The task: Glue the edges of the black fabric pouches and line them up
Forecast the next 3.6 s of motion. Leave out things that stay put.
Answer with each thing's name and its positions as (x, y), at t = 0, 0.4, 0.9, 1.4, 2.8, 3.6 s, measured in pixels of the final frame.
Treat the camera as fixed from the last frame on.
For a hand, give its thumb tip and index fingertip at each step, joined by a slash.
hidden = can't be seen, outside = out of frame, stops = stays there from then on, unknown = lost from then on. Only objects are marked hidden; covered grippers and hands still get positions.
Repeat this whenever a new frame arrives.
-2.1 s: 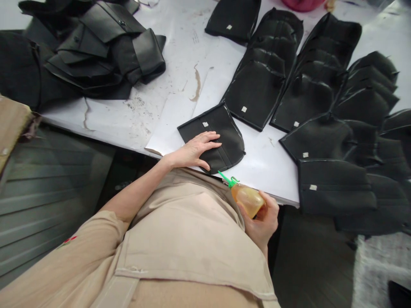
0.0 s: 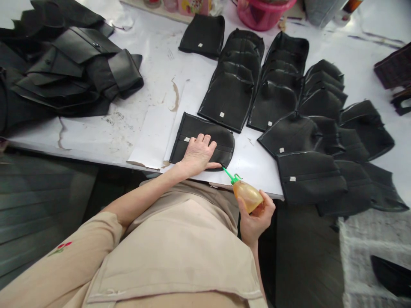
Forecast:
glue bottle with green nozzle: (247, 196) (247, 198) (245, 197) (241, 199) (216, 189) (199, 182)
left hand: (219, 164)/(212, 148) (219, 163)/(212, 148) (218, 161)/(211, 147) (219, 162)/(212, 146) (178, 149)/(174, 147) (179, 150)/(175, 154)
right hand: (238, 198)/(259, 193) (235, 199)/(258, 195) (234, 198)/(257, 194) (229, 200)/(252, 193) (207, 194)/(225, 181) (192, 189)/(205, 172)

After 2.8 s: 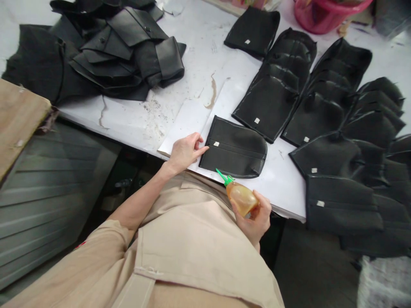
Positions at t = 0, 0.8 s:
glue bottle with green nozzle: (241, 198) (226, 188)
right hand: (231, 201)/(253, 193) (217, 193)/(235, 180)

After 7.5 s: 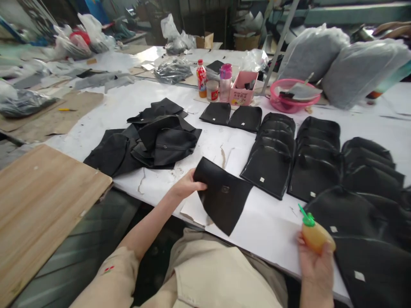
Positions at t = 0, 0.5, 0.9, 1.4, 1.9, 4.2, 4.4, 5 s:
glue bottle with green nozzle: (317, 237) (316, 237) (314, 236) (303, 228) (302, 226) hidden (301, 226) (301, 227)
black fabric pouch with white sticker: (223, 195) (197, 192) (201, 202) (203, 204) (202, 204) (210, 186) (205, 188) (207, 184)
left hand: (206, 184)/(208, 178) (209, 204)/(213, 197) (208, 220)/(215, 208) (194, 239)/(200, 201) (193, 214)/(194, 213) (210, 181)/(211, 180) (206, 179)/(207, 181) (206, 177)/(208, 180)
right hand: (325, 240)/(317, 230) (330, 243)/(317, 231) (323, 240)/(317, 229) (309, 231)/(303, 222) (309, 230)/(303, 221) unknown

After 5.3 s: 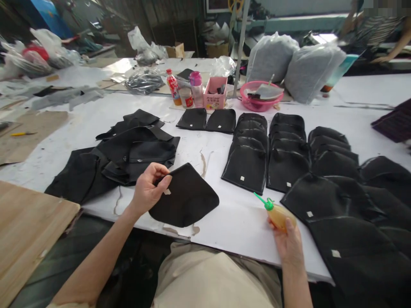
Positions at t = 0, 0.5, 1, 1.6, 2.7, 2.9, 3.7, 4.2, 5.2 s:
glue bottle with green nozzle: (281, 218) (280, 218) (262, 212) (231, 187) (227, 185) (228, 186) (230, 190) (232, 193) (237, 214)
black fabric pouch with white sticker: (184, 197) (192, 208) (193, 205) hidden (195, 205) stops
left hand: (169, 178)/(165, 177) (203, 183)/(195, 183) (213, 228)/(208, 195) unknown
right hand: (286, 217)/(279, 211) (286, 218)/(279, 212) (262, 212)/(266, 205) (226, 190)/(237, 178) (222, 187)/(229, 175) (223, 189)/(230, 176) (224, 192)/(232, 180) (226, 196)/(235, 183) (232, 218)/(240, 203)

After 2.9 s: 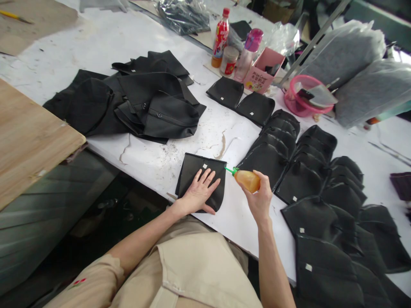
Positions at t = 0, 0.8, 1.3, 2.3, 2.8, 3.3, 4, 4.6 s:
glue bottle with green nozzle: (247, 181) (248, 185) (248, 188) (248, 209) (248, 218) (246, 228) (244, 226) (262, 230)
right hand: (241, 181)/(252, 172) (241, 185)/(253, 176) (242, 189)/(254, 180) (241, 211)/(254, 201) (241, 219)/(254, 209) (239, 230)/(252, 218) (239, 230)/(251, 218) (259, 232)/(270, 225)

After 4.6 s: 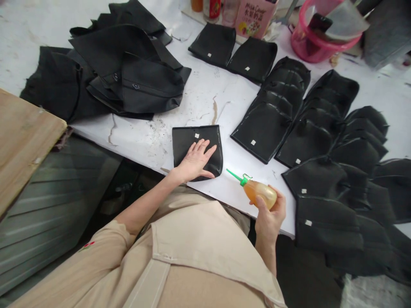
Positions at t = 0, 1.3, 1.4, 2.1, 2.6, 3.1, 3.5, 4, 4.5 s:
glue bottle with green nozzle: (259, 193) (247, 197) (247, 198) (243, 200) stops
left hand: (212, 175)/(215, 148) (218, 174)/(216, 150) (217, 175)/(216, 150) (216, 174)/(215, 149) (216, 174)/(214, 150) (216, 174)/(214, 149) (215, 172)/(214, 149) (208, 175)/(210, 155) (207, 181)/(207, 157)
right hand: (256, 194)/(268, 188) (240, 200)/(257, 194) (240, 200)/(258, 194) (237, 201)/(254, 197) (236, 200)/(254, 196) (235, 203)/(254, 197) (233, 205)/(250, 198) (233, 207)/(249, 198) (235, 205)/(252, 196)

